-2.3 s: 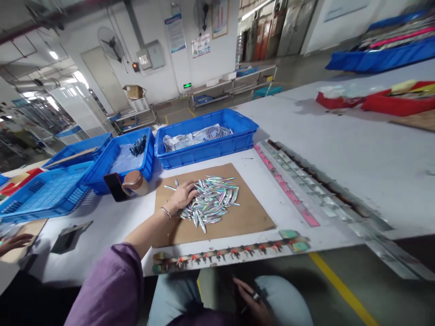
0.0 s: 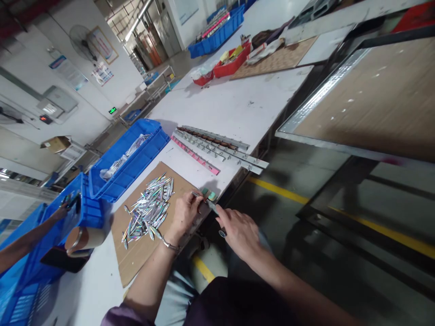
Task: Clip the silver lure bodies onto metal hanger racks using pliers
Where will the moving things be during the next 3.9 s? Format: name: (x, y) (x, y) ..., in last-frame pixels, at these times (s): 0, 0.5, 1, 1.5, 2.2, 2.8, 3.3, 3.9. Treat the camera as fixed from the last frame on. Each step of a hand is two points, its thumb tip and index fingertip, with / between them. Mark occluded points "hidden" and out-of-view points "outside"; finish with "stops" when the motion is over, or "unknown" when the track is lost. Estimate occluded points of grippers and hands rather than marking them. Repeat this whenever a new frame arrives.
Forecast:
metal T-handle tool (pliers): (216, 211) (217, 216) (216, 212) (216, 210) (222, 214) (231, 246) (223, 236) (208, 223)
silver lure body: hidden hidden hidden hidden hidden (153, 232) (155, 228) (185, 207)
left hand: (200, 197)/(203, 200) (199, 197)/(202, 200) (201, 198)/(203, 200) (203, 198)/(205, 200) (206, 202)/(208, 203) (158, 241)/(155, 236) (161, 222)/(165, 227) (190, 207)/(193, 209)
right hand: (220, 218)/(214, 211) (221, 213)/(219, 216) (217, 216)/(215, 213) (221, 216)/(215, 209) (220, 216)/(218, 214) (227, 243)/(232, 241) (221, 232)/(223, 234) (218, 231)/(208, 223)

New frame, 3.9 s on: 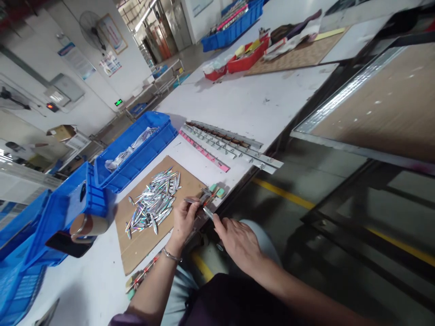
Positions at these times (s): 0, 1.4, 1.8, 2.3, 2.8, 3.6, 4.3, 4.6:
metal T-handle tool (pliers): (213, 218) (221, 221) (221, 219) (220, 221) (221, 227) (220, 239) (213, 232) (214, 231)
silver lure body: (192, 200) (199, 201) (200, 201) (200, 200) (203, 204) stops
silver lure body: hidden hidden hidden hidden hidden (149, 230) (190, 212) (192, 210)
left hand: (198, 201)/(200, 203) (202, 203)/(204, 205) (202, 203)/(205, 205) (202, 204)/(205, 205) (207, 210)/(208, 207) (156, 227)/(158, 230) (194, 211)/(196, 214) (195, 210)/(197, 214)
right hand: (224, 227)/(213, 218) (218, 220)/(217, 219) (223, 218)/(217, 218) (222, 217)/(216, 219) (220, 222)/(219, 224) (219, 235)/(223, 238) (212, 233)/(209, 227) (213, 229)/(207, 229)

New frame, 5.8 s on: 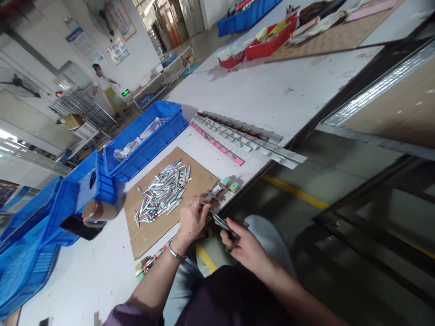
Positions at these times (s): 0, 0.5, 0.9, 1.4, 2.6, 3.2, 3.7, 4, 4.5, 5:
metal T-handle tool (pliers): (224, 226) (225, 226) (224, 222) (226, 235) (218, 232) (215, 237) (219, 251) (216, 251) (220, 253) (204, 244)
silver lure body: hidden hidden (160, 193) (176, 202) (195, 210) (193, 216) stops
silver lure body: hidden hidden hidden hidden hidden hidden hidden hidden (156, 185) (175, 216)
left hand: (208, 204)/(209, 206) (210, 208)/(211, 207) (168, 198)/(168, 199) (174, 198)/(175, 197) (199, 212)/(200, 214) (187, 206)/(189, 205) (167, 191)/(170, 191) (169, 199)/(178, 196) (160, 193)/(163, 193) (178, 215)/(181, 212)
right hand: (225, 218)/(219, 226) (226, 229)/(222, 221) (222, 226)/(222, 221) (222, 233)/(223, 232) (217, 232)/(212, 228) (217, 231)/(214, 235) (217, 246)/(219, 246) (214, 247)/(215, 246) (215, 249)/(217, 247) (202, 242)/(203, 240)

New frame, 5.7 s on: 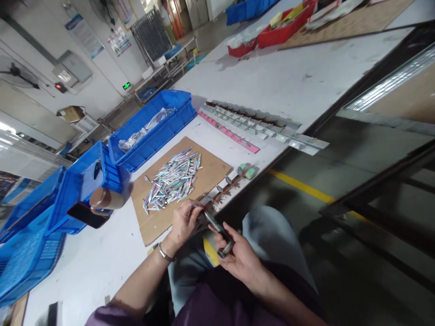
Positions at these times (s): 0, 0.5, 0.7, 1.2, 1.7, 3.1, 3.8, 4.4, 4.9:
metal T-handle tool (pliers): (219, 229) (219, 228) (223, 227) (220, 226) (221, 227) (215, 234) (207, 230) (211, 238) (213, 253)
silver lure body: hidden hidden hidden hidden (144, 180) (190, 216) (189, 212) (190, 218) (190, 218)
silver lure body: hidden hidden hidden hidden hidden hidden hidden (148, 207) (136, 216)
left hand: (201, 206)/(203, 209) (201, 207)/(204, 209) (201, 207)/(205, 209) (195, 211)/(199, 206) (143, 185)/(146, 185) (194, 217)/(196, 219) (194, 217)/(198, 218) (156, 208)/(155, 208) (144, 217)/(141, 217)
right hand: (220, 222)/(216, 229) (221, 221)/(215, 229) (220, 228)/(216, 223) (221, 226)/(220, 225) (218, 228)/(219, 228) (213, 235)/(211, 232) (213, 239)/(208, 231) (213, 234)/(209, 237) (212, 248)/(216, 250)

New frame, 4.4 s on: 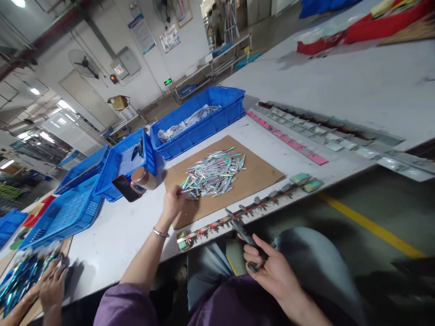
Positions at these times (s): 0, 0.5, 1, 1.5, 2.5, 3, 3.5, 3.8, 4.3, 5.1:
metal T-handle tool (pliers): (247, 238) (248, 252) (236, 245) (236, 242) (231, 234) (237, 242) (238, 255) (228, 254) (229, 253) (222, 247)
silver lure body: (185, 191) (170, 196) (210, 212) (215, 213) (216, 215) (216, 218) stops
silver lure body: hidden hidden hidden hidden hidden (189, 197) (186, 199) (181, 210) (194, 216) (205, 221)
left hand: (189, 195)/(187, 195) (175, 200)/(172, 200) (216, 214)/(217, 216) (220, 218)/(221, 221) (222, 220)/(223, 220) (191, 201)/(194, 201) (186, 206)/(187, 205) (180, 210)/(186, 206) (200, 217)/(203, 215) (211, 227)/(212, 227)
right hand: (252, 235)/(243, 237) (250, 246)/(251, 251) (239, 239)/(232, 242) (232, 242)/(233, 239) (236, 245)/(232, 238) (235, 243)/(234, 239) (232, 255)/(232, 250) (227, 248)/(229, 255) (224, 254)/(224, 250) (223, 251)/(222, 242)

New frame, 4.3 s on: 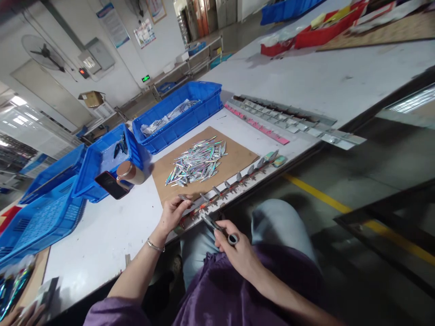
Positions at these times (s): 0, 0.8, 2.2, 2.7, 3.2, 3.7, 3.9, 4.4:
metal T-handle tool (pliers): (219, 229) (213, 226) (218, 225) (215, 231) (206, 235) (203, 232) (207, 234) (202, 227)
silver lure body: (185, 200) (196, 203) stops
silver lure body: hidden hidden (175, 179) (170, 195) (178, 208) (183, 211) stops
left hand: (190, 201)/(193, 200) (202, 207)/(202, 209) (181, 184)/(177, 183) (180, 198)/(175, 202) (183, 209)/(184, 211) (187, 214)/(189, 216) stops
right hand: (214, 230)/(214, 228) (214, 229)/(211, 221) (213, 221)/(212, 222) (211, 231)/(210, 231) (209, 240)/(206, 231) (209, 238)/(204, 228) (205, 234)/(203, 230) (211, 237)/(204, 229)

